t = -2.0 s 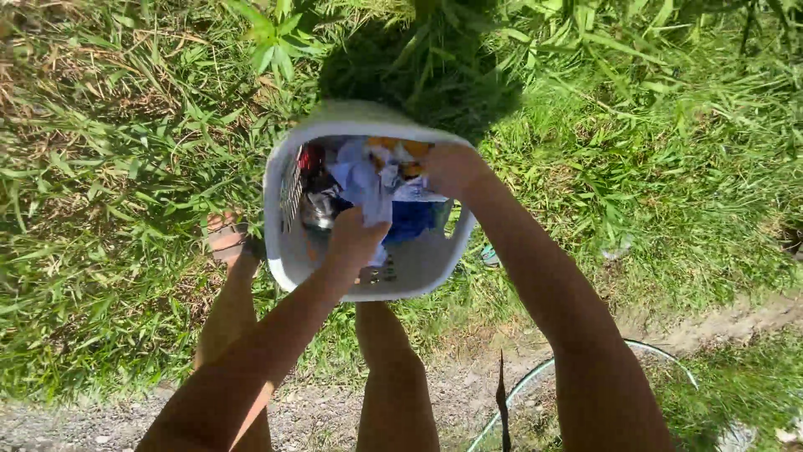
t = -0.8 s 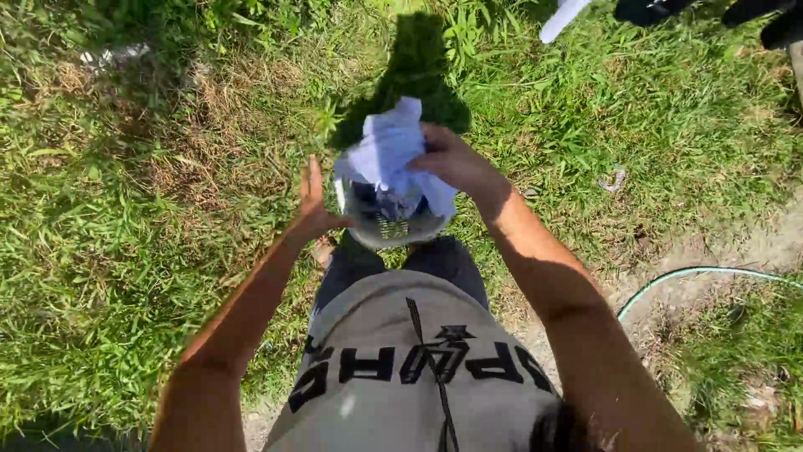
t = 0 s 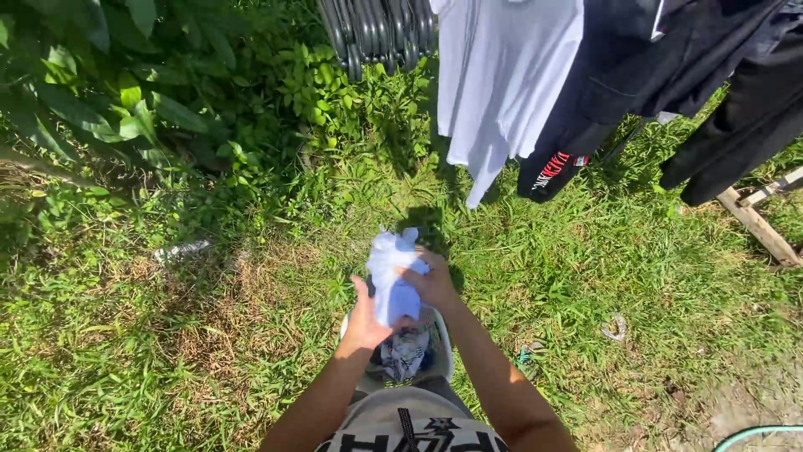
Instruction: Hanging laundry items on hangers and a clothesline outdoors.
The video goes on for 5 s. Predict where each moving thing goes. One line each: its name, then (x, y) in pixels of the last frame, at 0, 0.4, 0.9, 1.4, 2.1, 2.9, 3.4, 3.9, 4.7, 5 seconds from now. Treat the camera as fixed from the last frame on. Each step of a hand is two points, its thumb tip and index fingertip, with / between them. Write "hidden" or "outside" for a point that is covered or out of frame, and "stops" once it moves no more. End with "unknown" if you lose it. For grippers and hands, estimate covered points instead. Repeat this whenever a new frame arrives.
pale blue collared shirt: (395, 276) (411, 262) (386, 287) (396, 204) (459, 208) (420, 207) (437, 184) (370, 253) (354, 220) (390, 235)
black plastic hanger: hidden hidden hidden hidden hidden hidden hidden hidden (526, 213) (447, 226)
left hand: (360, 278)/(405, 271) (399, 244)/(389, 241) (423, 331)/(425, 325) (378, 198)/(348, 180) (419, 199)/(420, 184) (381, 175)/(391, 176) (382, 175)/(388, 168) (363, 219)/(377, 217) (345, 173)/(343, 180) (396, 202)/(410, 179)
right hand: (401, 267)/(404, 251) (425, 235)/(404, 231) (368, 274)/(364, 273) (423, 201)/(401, 207) (462, 169)/(464, 176) (487, 156)/(487, 151) (466, 141)/(478, 121) outside (599, 255)/(592, 247) (497, 266)/(492, 265)

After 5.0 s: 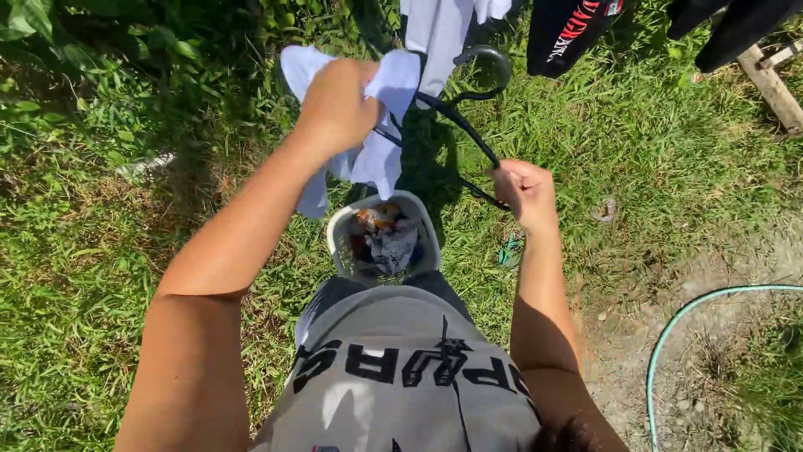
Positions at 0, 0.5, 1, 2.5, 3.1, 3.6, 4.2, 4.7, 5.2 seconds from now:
pale blue collared shirt: (370, 138) (390, 106) (404, 128) (400, 116) (402, 133) (411, 86) (373, 99) (356, 73) (397, 121)
black plastic hanger: (439, 126) (486, 119) (473, 102) (307, 103) (332, 100) (388, 61) (343, 40) (335, 34) (406, 38)
left hand: (376, 95)/(391, 62) (327, 23)/outside (391, 69)/outside (307, 116)/(308, 105) (313, 122)/(316, 110) (347, 91)/(337, 79) (284, 37)/(274, 35) (275, 21)/(262, 16) (348, 15)/outside
right hand: (496, 171)/(490, 170) (487, 159)/(480, 173) (501, 130)/(502, 134) (483, 156)/(470, 145) (459, 116)/(448, 109) (428, 135)/(449, 129) (458, 118)/(456, 116) (446, 139)/(449, 127) (410, 98)/(422, 86)

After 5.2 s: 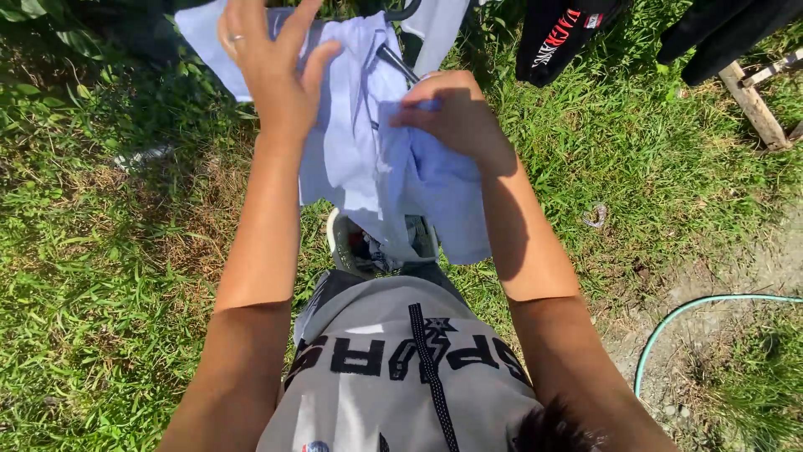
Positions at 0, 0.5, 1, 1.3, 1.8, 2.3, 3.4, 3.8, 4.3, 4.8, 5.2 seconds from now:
pale blue collared shirt: (383, 144) (412, 123) (413, 153) (415, 152) (415, 160) (413, 160) (387, 223) (405, 184) (417, 163) (402, 172) (383, 160)
black plastic hanger: (391, 65) (438, 60) (432, 73) (436, 72) (433, 78) (434, 65) (297, 194) (402, 153) (479, 131) (404, 122) (418, 124)
left hand: (333, 43)/(307, 16) (370, 113)/(370, 109) (398, 123)/(400, 135) (399, 127)/(403, 139) (401, 141)/(402, 140) (404, 130)/(400, 122) (371, 228)/(384, 217) (329, 234)/(337, 228) (302, 146)/(311, 131) (325, 152)/(316, 149) (352, 143)/(337, 108)
right hand: (396, 121)/(407, 110) (430, 110)/(445, 111) (411, 121)/(413, 121) (412, 120)/(418, 123) (409, 127)/(418, 130) (411, 118)/(411, 118) (393, 222)/(381, 198) (441, 171)/(449, 157) (490, 158)/(499, 139) (523, 130)/(537, 99) (429, 134)/(434, 126)

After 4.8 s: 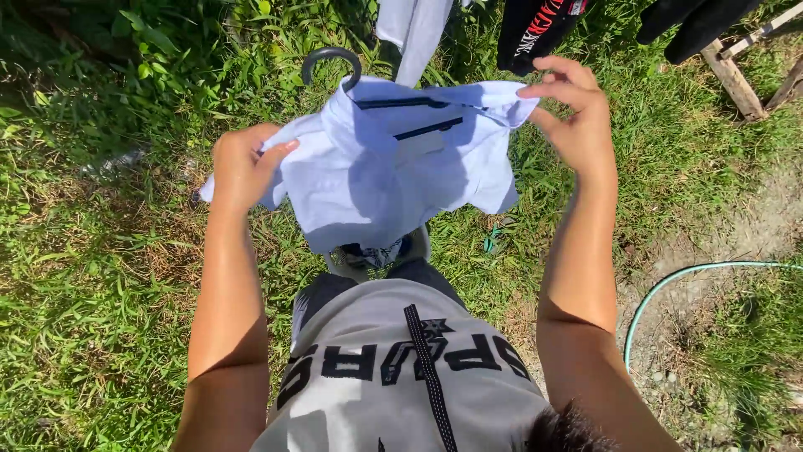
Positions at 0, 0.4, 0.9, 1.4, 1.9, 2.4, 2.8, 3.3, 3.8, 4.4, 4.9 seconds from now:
pale blue collared shirt: (383, 163) (361, 151) (391, 153) (380, 166) (374, 147) (400, 133) (406, 131) (394, 119) (370, 88) outside outside
black plastic hanger: (383, 110) (397, 112) (386, 114) (387, 133) (371, 107) (446, 83) (429, 77) (423, 72) outside outside outside
left hand: (301, 144)/(290, 141) (328, 135)/(309, 98) (337, 112)/(338, 92) (354, 149)/(345, 117) (345, 110)/(339, 110) (286, 123)/(282, 121) (366, 91)/(338, 59) (360, 91)/(343, 67) outside outside outside
right hand: (506, 116)/(520, 82) (409, 123)/(414, 114) (426, 91)/(434, 108) (410, 88)/(428, 105) (369, 94)/(365, 81) (468, 9)/(463, 18) (444, 6)/(441, 15) outside (445, 52)/(439, 36) outside outside

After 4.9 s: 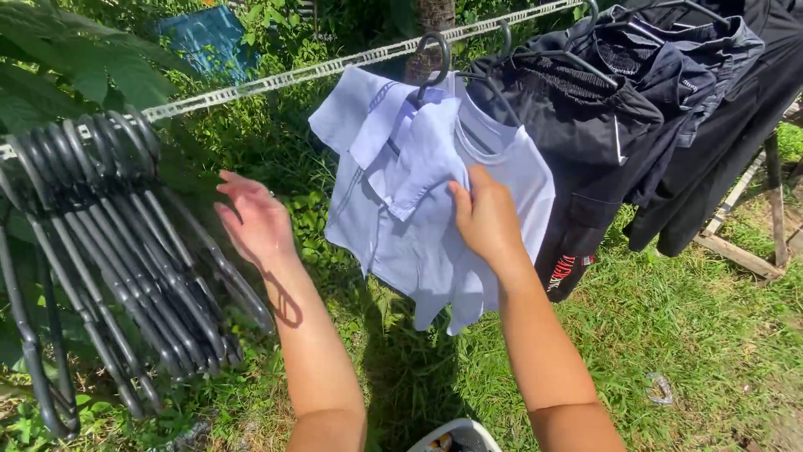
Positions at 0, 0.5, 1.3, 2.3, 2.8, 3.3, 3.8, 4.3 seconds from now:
pale blue collared shirt: (408, 201) (420, 217) hidden hidden (387, 273) stops
white patterned T-shirt: outside outside outside outside (419, 418) (395, 359) (398, 368) (374, 369)
left hand: (218, 202)/(219, 182) (353, 80)/(359, 84) (328, 338)/(330, 337) outside (392, 433)/(417, 409) (388, 361)/(357, 339) (424, 385)/(424, 371) (331, 354)/(321, 346)
right hand: (451, 186)/(467, 189) (439, 198)/(451, 198) (438, 289)/(435, 281) outside (423, 398)/(419, 392) (391, 381)/(384, 331) (371, 371)/(374, 369) (357, 281)/(345, 286)

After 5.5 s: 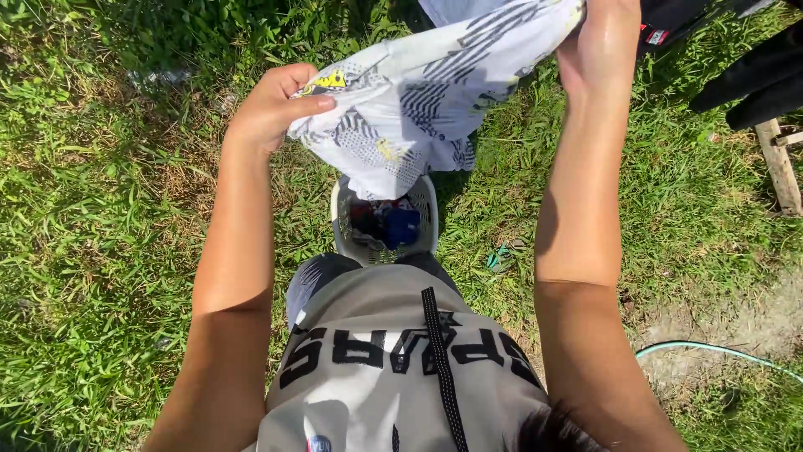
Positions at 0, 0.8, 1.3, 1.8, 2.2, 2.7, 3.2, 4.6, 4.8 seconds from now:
white patterned T-shirt: (408, 100) (388, 139) (383, 122) (284, 191) (311, 92) (334, 89) (325, 137) (427, 124) (424, 90)
black plastic hanger: hidden hidden hidden outside (508, 125) outside (309, 48) outside outside
left hand: (331, 106)/(329, 96) (344, 64)/outside (342, 116)/(344, 100) (325, 113)/(331, 98) (265, 52)/outside (342, 3)/outside (283, 44)/(286, 17) outside outside
right hand: outside (391, 58)/(381, 50) (351, 21)/(370, 13) outside (599, 199)/(597, 156) (409, 63)/(411, 60) (479, 88)/(469, 71) (545, 130)/(545, 112) (552, 57)/(550, 58)

